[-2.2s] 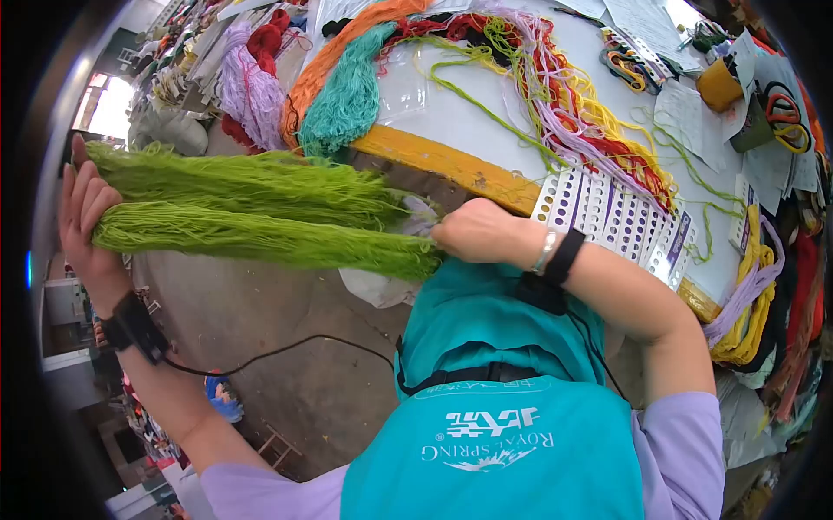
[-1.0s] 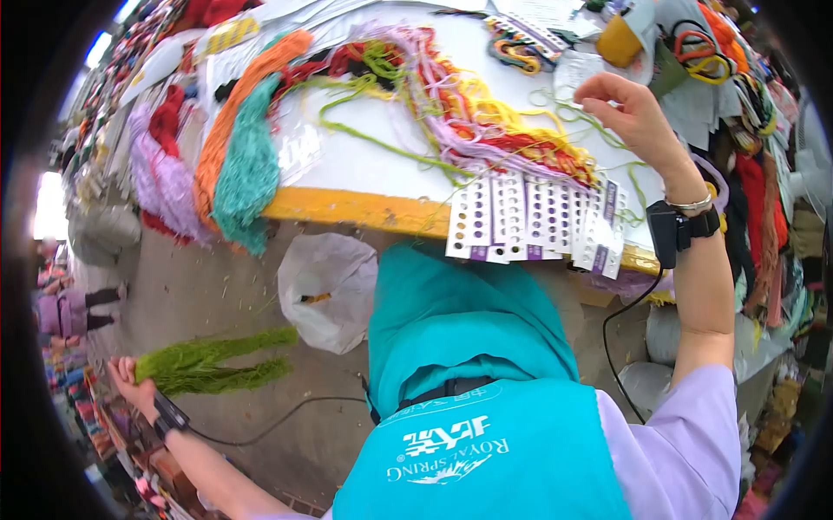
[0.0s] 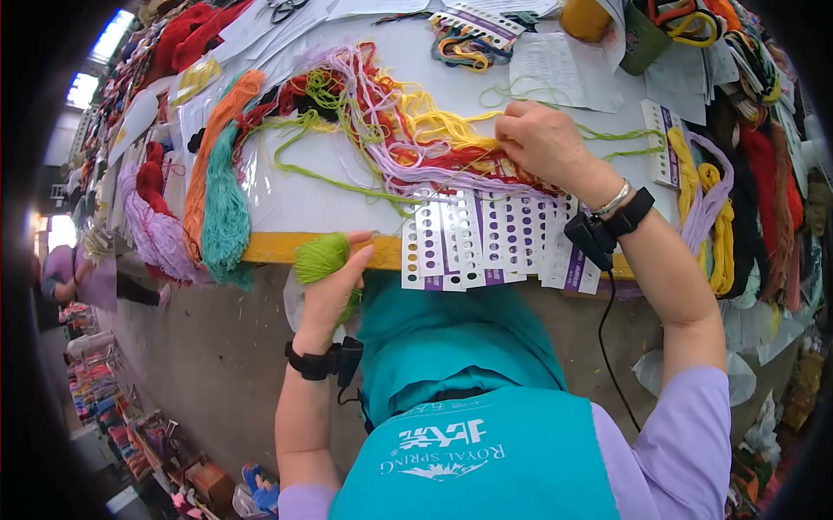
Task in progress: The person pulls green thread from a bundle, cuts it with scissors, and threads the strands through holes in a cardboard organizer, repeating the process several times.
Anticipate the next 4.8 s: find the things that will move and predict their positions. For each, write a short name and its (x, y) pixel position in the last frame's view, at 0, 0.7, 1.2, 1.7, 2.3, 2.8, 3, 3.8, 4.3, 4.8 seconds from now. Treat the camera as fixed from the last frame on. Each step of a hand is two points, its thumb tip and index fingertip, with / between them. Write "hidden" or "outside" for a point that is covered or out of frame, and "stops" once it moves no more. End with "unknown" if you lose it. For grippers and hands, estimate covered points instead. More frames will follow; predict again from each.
green thread bundle: (325, 264) (294, 281) (288, 303) (312, 347) (245, 454) (278, 485) (287, 451) (297, 411) (316, 370) (309, 366)
green thread strand: (573, 130) (596, 134) (594, 131) (379, 350) (156, 397) (239, 443) (260, 446) (359, 337) (360, 335) (323, 349)
left hand: (369, 253)/(368, 239) (285, 242)/(289, 224) (203, 294)/(206, 247) (369, 367)/(359, 266) (186, 492)/(195, 492) (256, 477)/(262, 467) (266, 441)/(265, 421) (298, 398)/(298, 388) (323, 353)/(328, 350) (313, 349)/(320, 354)
right hand: (508, 137)/(506, 132) (676, 127)/(676, 121) (661, 117)/(660, 112) (407, 342)/(393, 333) (150, 382)/(162, 391) (197, 445)/(204, 452) (254, 451)/(261, 454) (396, 330)/(399, 332) (386, 319)/(381, 315) (330, 347)/(332, 343)

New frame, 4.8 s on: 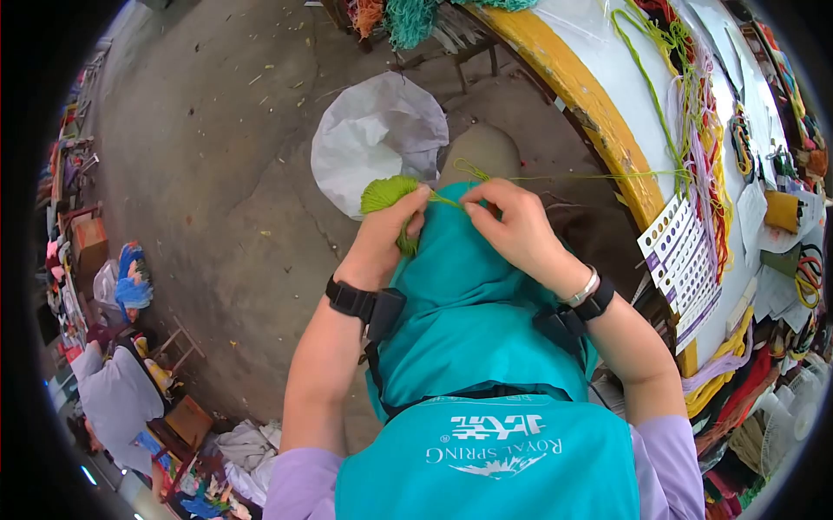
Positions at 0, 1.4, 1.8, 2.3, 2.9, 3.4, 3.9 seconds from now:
green thread bundle: (391, 201) (439, 233) (473, 234) (547, 234) (521, 228) (611, 301) (614, 260)
green thread strand: (449, 201) (492, 216) (523, 230) (651, 355) (599, 365) (612, 382) (570, 376)
left hand: (425, 189)/(423, 200) (485, 247)/(493, 243) (533, 254)/(532, 239) (600, 244)/(595, 242) (533, 211)/(534, 205) (641, 330)/(653, 321) (619, 268)/(609, 276)
right hand: (477, 212)/(478, 207) (550, 230)/(552, 231) (567, 285)/(563, 275) (722, 474)/(712, 477) (664, 455)/(666, 449) (668, 472)/(670, 466) (643, 462)/(641, 461)

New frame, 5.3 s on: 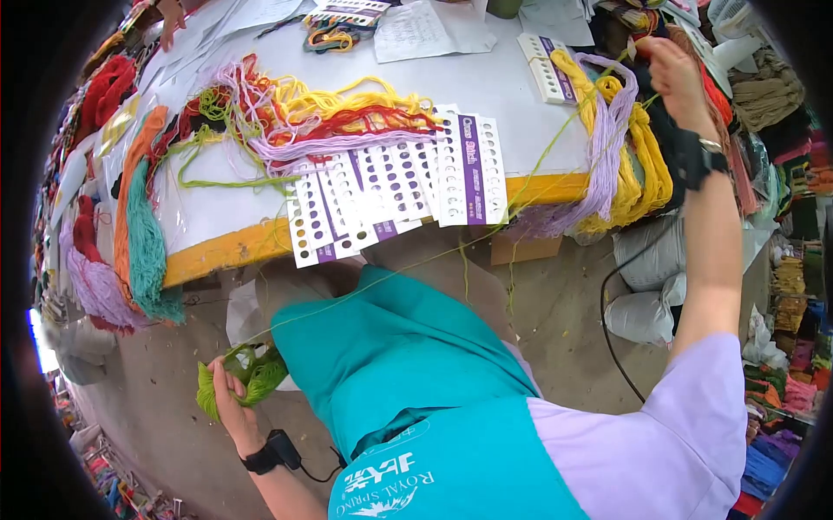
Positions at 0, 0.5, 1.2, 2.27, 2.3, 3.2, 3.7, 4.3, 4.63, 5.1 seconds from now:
green thread strand: (527, 182) (544, 173) stops
scissors with red and yellow handles: outside outside outside (718, 43) (720, 63) (544, 272) (552, 309) (509, 287) (505, 285) (493, 282)
left hand: (216, 362)/(221, 359) (228, 364)/(233, 361) (242, 362)/(248, 361) (232, 366)/(239, 363) (232, 367)/(239, 363) (237, 377)/(244, 371) stops
right hand: (651, 46)/(642, 46) (655, 88)/(655, 81) (545, 4)/outside (715, 38)/(712, 23) (711, 77)/(705, 59) (545, 301)/(559, 260) (539, 331)/(571, 326) (499, 281)/(519, 316) (494, 279)/(514, 315) (486, 276)/(497, 314)

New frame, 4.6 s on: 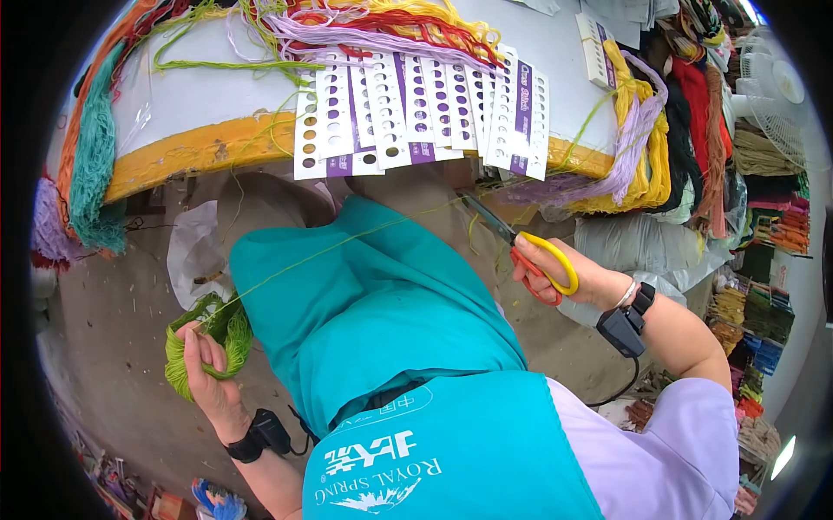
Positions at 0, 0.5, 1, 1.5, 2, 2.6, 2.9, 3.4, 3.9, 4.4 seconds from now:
green thread bundle: (207, 343) (207, 344) (209, 339) (206, 347) (196, 340) (205, 308) (209, 308) (217, 297) (225, 198) (86, 302)
green thread strand: (573, 143) (573, 143) (573, 143) (573, 143) (573, 143) (573, 143) (574, 131) (614, 123) (480, 58) (479, 40)
scissors with red and yellow handles: (521, 244) (509, 238) (517, 247) (564, 267) (553, 1) (546, 3) stops
right hand: (520, 235)/(528, 277) (512, 231)/(510, 274) (518, 253)/(515, 278) (567, 277)/(576, 261) (558, 10)/(577, 19) (680, 86)/(679, 82) (664, 95)/(665, 89) (700, 82)/(696, 91) (564, 36)/(539, 29) (501, 25)/outside

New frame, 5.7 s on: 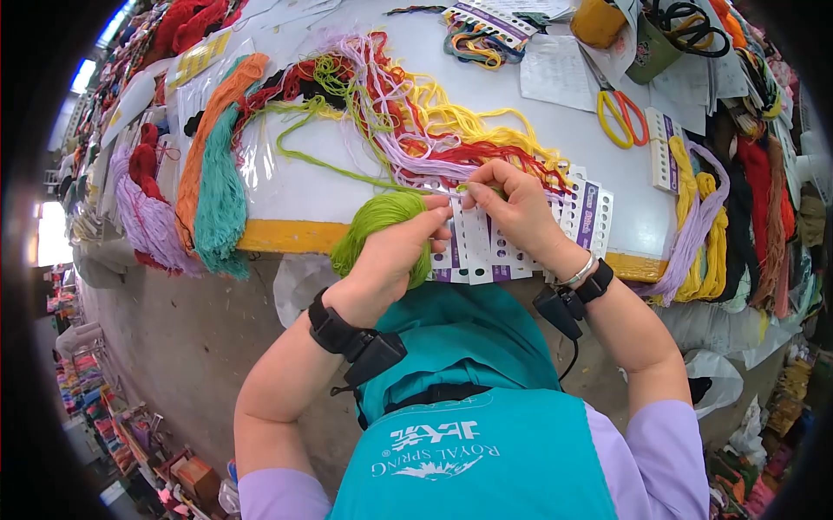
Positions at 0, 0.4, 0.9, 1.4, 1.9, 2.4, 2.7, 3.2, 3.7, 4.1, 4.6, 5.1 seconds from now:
green thread bundle: (381, 227) (388, 230) (387, 233) (390, 226) (378, 227) (389, 228) (393, 225) (404, 212) (245, 224) (252, 225) (336, 279) (345, 283)
green thread strand: (475, 190) (471, 200) (472, 202) (469, 208) (446, 208) (458, 213) (454, 204) (458, 197) (336, 170) (338, 177) stops
white and purple organizer card: (474, 240) (482, 248) (475, 242) (479, 244) (474, 252) (476, 254) (476, 253) (478, 257) (472, 252) (473, 250) (463, 233) (463, 233)
left hand: (443, 211)/(449, 201) (458, 226)/(456, 209) (452, 228)/(455, 210) (450, 216)/(459, 230) (433, 212)/(435, 217) (453, 220)/(454, 223) (456, 218)/(454, 228) (457, 217)/(453, 226) (201, 133)/(198, 142) (226, 165)/(266, 149) (336, 238)/(389, 209) (359, 252)/(404, 225)
right hand: (473, 190)/(473, 188) (482, 202)/(482, 196) (479, 205)/(480, 202) (473, 215)/(474, 211) (465, 215)/(469, 211) (458, 219)/(466, 206) (454, 211)/(465, 199) (455, 200)/(463, 196) (472, 215)/(467, 199) (466, 214)/(462, 199) (369, 262)/(374, 252) (386, 268)/(386, 270)

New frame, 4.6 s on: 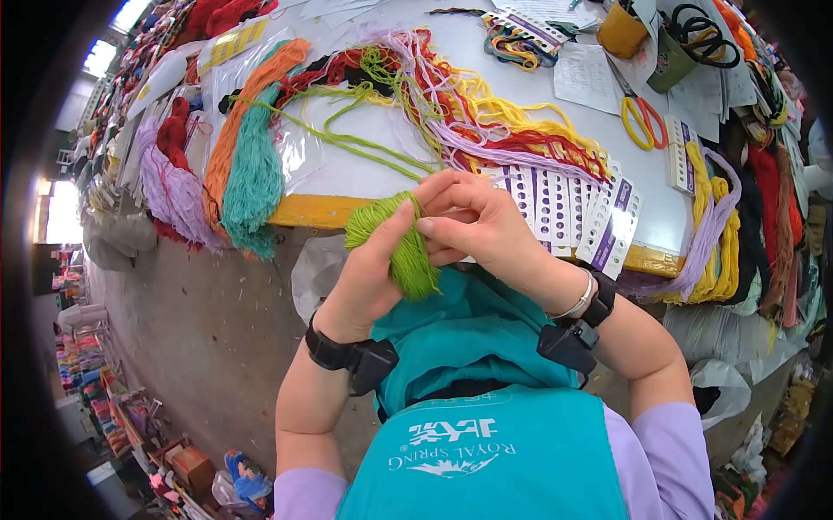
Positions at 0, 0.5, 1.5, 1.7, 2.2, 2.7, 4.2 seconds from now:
green thread bundle: (393, 238) (400, 245) (403, 236) (402, 236) (302, 256) (289, 269) hidden
green thread strand: hidden (437, 221) (458, 219) (460, 225) (515, 262) (550, 293) hidden
left hand: (402, 194)/(448, 177) (422, 211)/(459, 195) (447, 234)/(452, 202) (444, 239)/(456, 214) (238, 223)/(246, 228) (222, 237)/(230, 244) unknown
right hand: (428, 224)/(430, 217) (443, 231)/(442, 234) (481, 224)/(476, 221) (474, 241)/(471, 238) (659, 229)/(658, 252) (757, 278)/(757, 291) unknown

